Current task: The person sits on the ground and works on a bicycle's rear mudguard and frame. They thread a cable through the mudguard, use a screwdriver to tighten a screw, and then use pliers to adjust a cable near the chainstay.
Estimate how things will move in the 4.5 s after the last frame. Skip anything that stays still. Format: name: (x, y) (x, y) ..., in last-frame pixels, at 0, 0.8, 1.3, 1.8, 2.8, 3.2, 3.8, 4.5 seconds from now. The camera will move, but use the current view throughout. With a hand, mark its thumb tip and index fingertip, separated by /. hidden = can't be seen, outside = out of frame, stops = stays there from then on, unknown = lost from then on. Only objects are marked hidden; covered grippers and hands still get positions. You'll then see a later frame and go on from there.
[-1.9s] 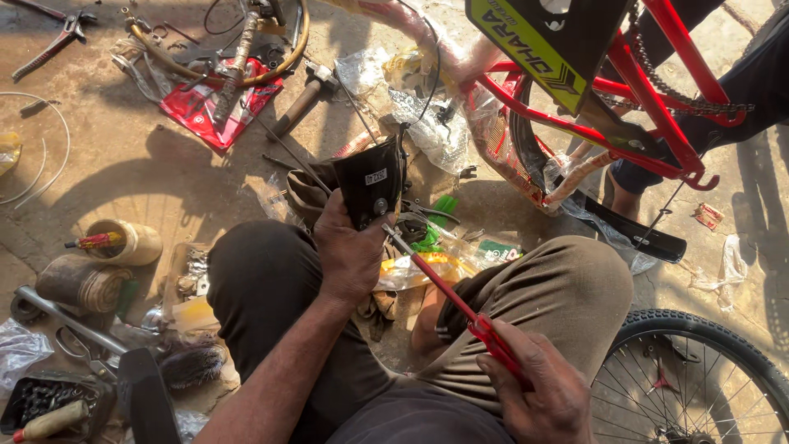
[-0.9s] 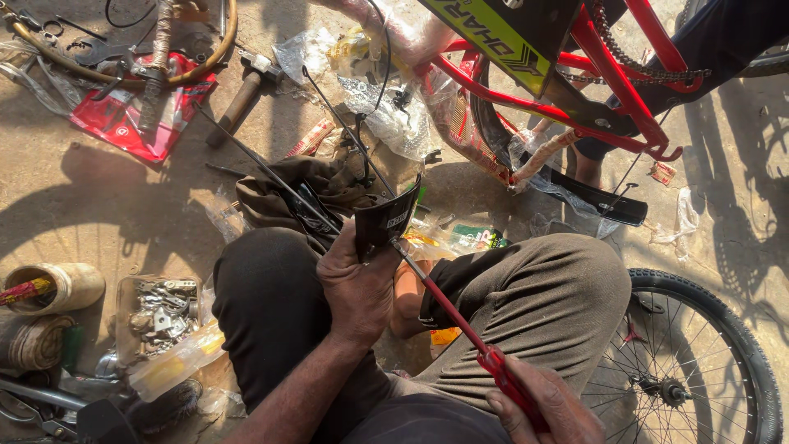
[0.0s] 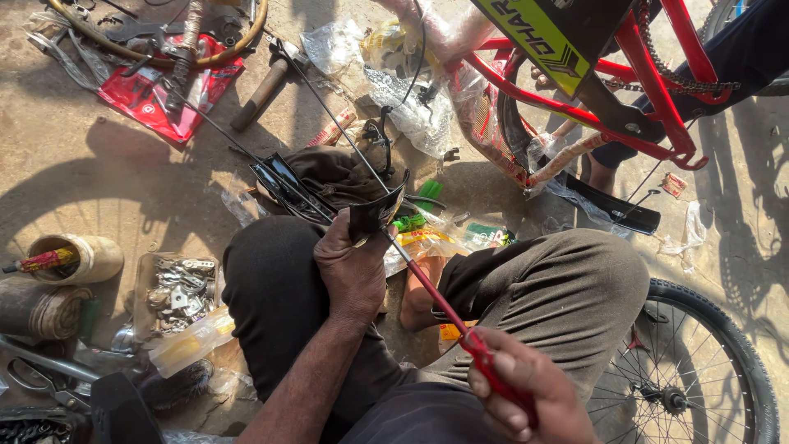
black mudguard with wire stays: (371, 215) (369, 224) (366, 219) (367, 219) (353, 222) (356, 223) (356, 220) (361, 208)
red-handled screwdriver: (462, 328) (457, 333) (449, 329) (453, 330) (440, 331) (445, 330) (443, 323) (448, 316)
left hand: (395, 229)/(387, 214) (393, 236)/(384, 220) (390, 232)/(379, 214) (388, 232)/(376, 213) (378, 234)/(365, 215) (383, 231)/(372, 213) (383, 230)/(372, 211) (382, 226)/(368, 203)
right hand: (480, 377)/(491, 329) (480, 364)/(477, 340) (462, 370)/(475, 345) (466, 384)/(472, 336) (466, 364)/(475, 329) (477, 368)/(456, 338) (472, 346)/(469, 329) (478, 356)/(455, 329)

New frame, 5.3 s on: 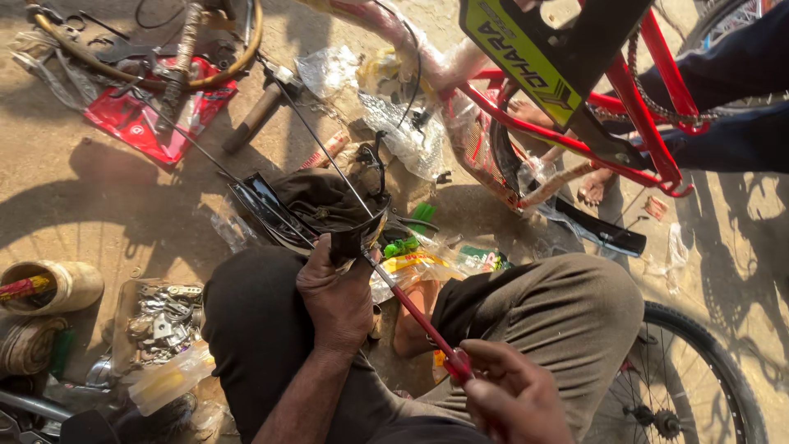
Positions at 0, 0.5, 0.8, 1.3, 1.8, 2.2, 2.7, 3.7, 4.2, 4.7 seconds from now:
black mudguard with wire stays: (353, 238) (353, 234) (346, 234) (342, 235) (352, 234) (341, 229) (349, 235) (342, 230) (333, 223) (329, 221)
red-handled screwdriver: (441, 344) (437, 349) (441, 338) (438, 340) (434, 355) (429, 342) (438, 343) (427, 335) (424, 339) (429, 343)
left hand: (377, 249)/(366, 234) (374, 250)/(364, 232) (371, 250)/(358, 229) (369, 248)/(359, 233) (374, 247)/(363, 231) (370, 248)/(358, 229) (373, 248)/(359, 230) (368, 246)/(354, 228) (362, 240)/(346, 218) (354, 244)/(335, 227)
right hand: (481, 380)/(469, 343) (462, 388)/(467, 349) (472, 364)/(483, 331) (477, 369)/(467, 338) (483, 381)/(442, 349) (444, 398)/(456, 347) (457, 383)/(468, 350) (442, 382)/(446, 345) (459, 363)/(441, 336) (462, 360)/(427, 335)

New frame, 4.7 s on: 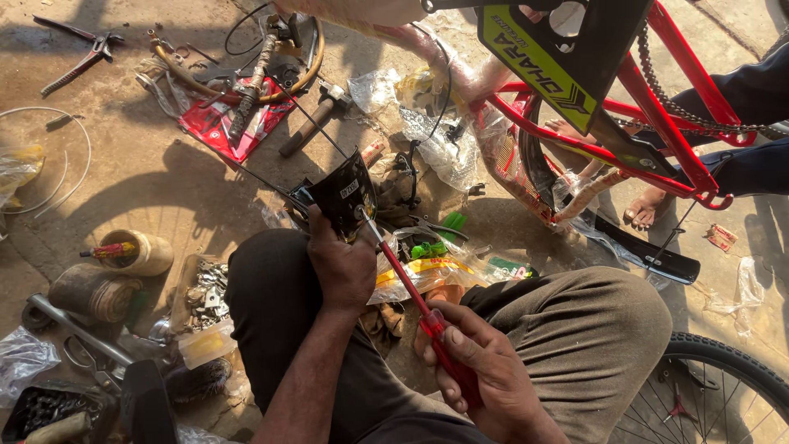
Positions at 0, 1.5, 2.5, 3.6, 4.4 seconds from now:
black mudguard with wire stays: (344, 197) (341, 213) (333, 197) (339, 212) (336, 207)
right hand: (454, 329)/(427, 309) (466, 334)/(455, 315) (442, 351)/(443, 313) (465, 342)/(487, 298) (435, 374)/(448, 329)

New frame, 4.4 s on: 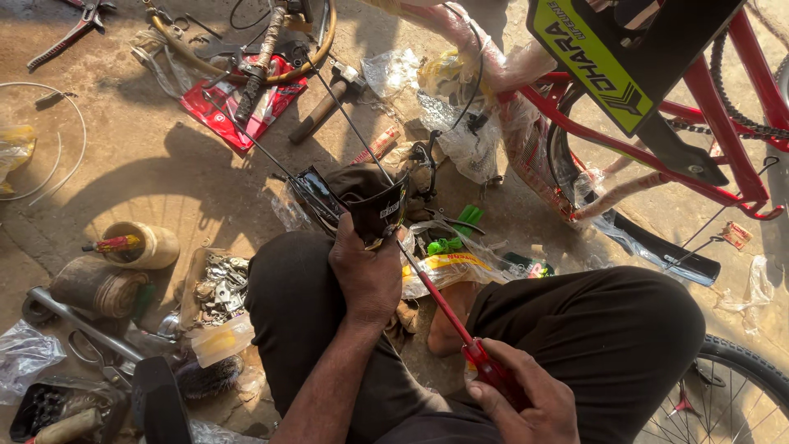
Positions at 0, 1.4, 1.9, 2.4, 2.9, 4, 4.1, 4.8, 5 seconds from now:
black mudguard with wire stays: (372, 210) (359, 207) (364, 209) (365, 214) (361, 209) (349, 213) (352, 222) (373, 247) (380, 236)
red-handled screwdriver: (465, 334) (453, 346) (461, 329) (464, 323) (461, 325) (448, 351) (451, 355) (529, 257) (507, 249)
left hand: (401, 226)/(383, 210) (387, 224)/(370, 208) (395, 226)/(376, 206) (394, 228)/(378, 213) (395, 230)/(379, 212) (382, 245)/(372, 231) (387, 248)/(379, 231) (394, 242)/(370, 211) (302, 201)/(293, 163)
right hand: (472, 388)/(485, 341) (459, 373)/(463, 329) (486, 383)/(484, 338) (488, 360)/(491, 331) (476, 357)/(473, 344) (464, 382)/(467, 359) (462, 376)/(464, 352) (484, 294)/(488, 252) (473, 291)/(463, 256)

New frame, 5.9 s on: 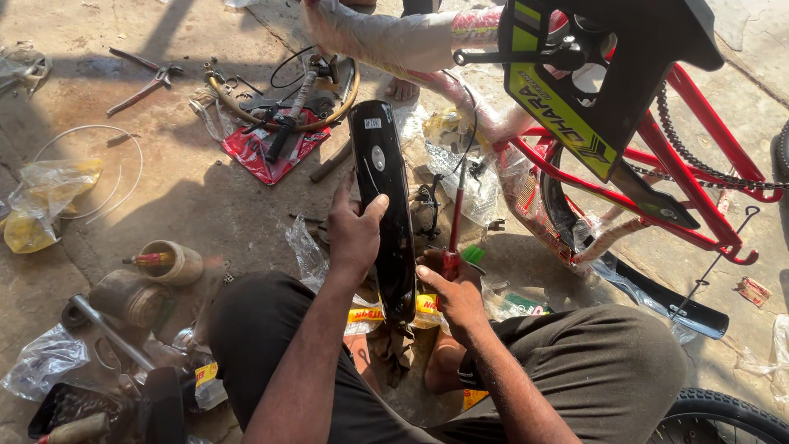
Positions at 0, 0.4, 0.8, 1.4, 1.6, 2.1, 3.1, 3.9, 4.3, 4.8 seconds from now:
black mudguard with wire stays: (387, 210) (370, 214) (367, 214) (360, 169) stops
red-handled screwdriver: (454, 234) (467, 204) (447, 208) (342, 260) (363, 297) (378, 256) (389, 222) (374, 241) (368, 241) (382, 304)
left hand: (381, 204)/(353, 176) (367, 199)/(358, 195) (335, 190)/(311, 189) (261, 189)/(275, 190) (169, 179)/(196, 198) (263, 180)/(262, 163) (382, 201)/(381, 182) (314, 174)/(346, 197) (296, 169)/(326, 168) (208, 143)/(224, 130)
right hand: (422, 269)/(422, 267) (448, 246)/(453, 238) (427, 253)/(434, 237) (350, 307)/(365, 302) (375, 326)/(391, 305) (386, 299)/(403, 283) (387, 269)/(397, 259) (385, 264)/(381, 278) (386, 261)/(378, 272) (381, 300)/(382, 292)

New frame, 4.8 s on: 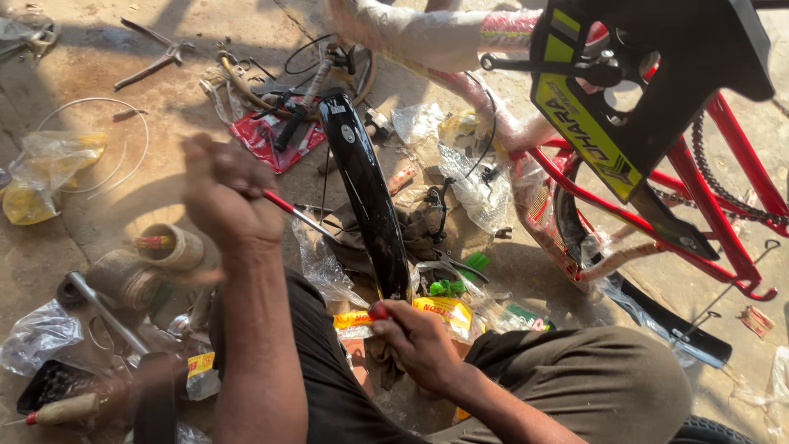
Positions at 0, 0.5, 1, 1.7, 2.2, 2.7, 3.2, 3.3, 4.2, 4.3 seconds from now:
black mudguard with wire stays: (369, 197) (369, 197) (369, 197) (369, 197) (369, 197) (357, 212) (356, 197) (357, 192) (320, 239) (346, 236)
red-handled screwdriver: (380, 313) (459, 236) (447, 249) (434, 248) (416, 258) (474, 222) (483, 254) (485, 262) (510, 358) (502, 362)
left hand: (199, 144)/(216, 130) (408, 242)/(424, 221) (415, 251)/(422, 242) (408, 231)/(403, 221) (372, 197)/(345, 215) (313, 119)/(296, 113) (341, 154)/(317, 143) (352, 155)/(327, 138) (385, 251)/(370, 223) (393, 253)/(378, 231)
right hand: (379, 310)/(380, 301) (466, 257)/(473, 229) (466, 270)/(465, 239) (453, 271)/(453, 242) (438, 283)/(438, 253) (487, 238)/(491, 226) (467, 225)/(472, 220) (477, 239)/(483, 234) (540, 421)/(553, 380) (528, 418)/(543, 382)

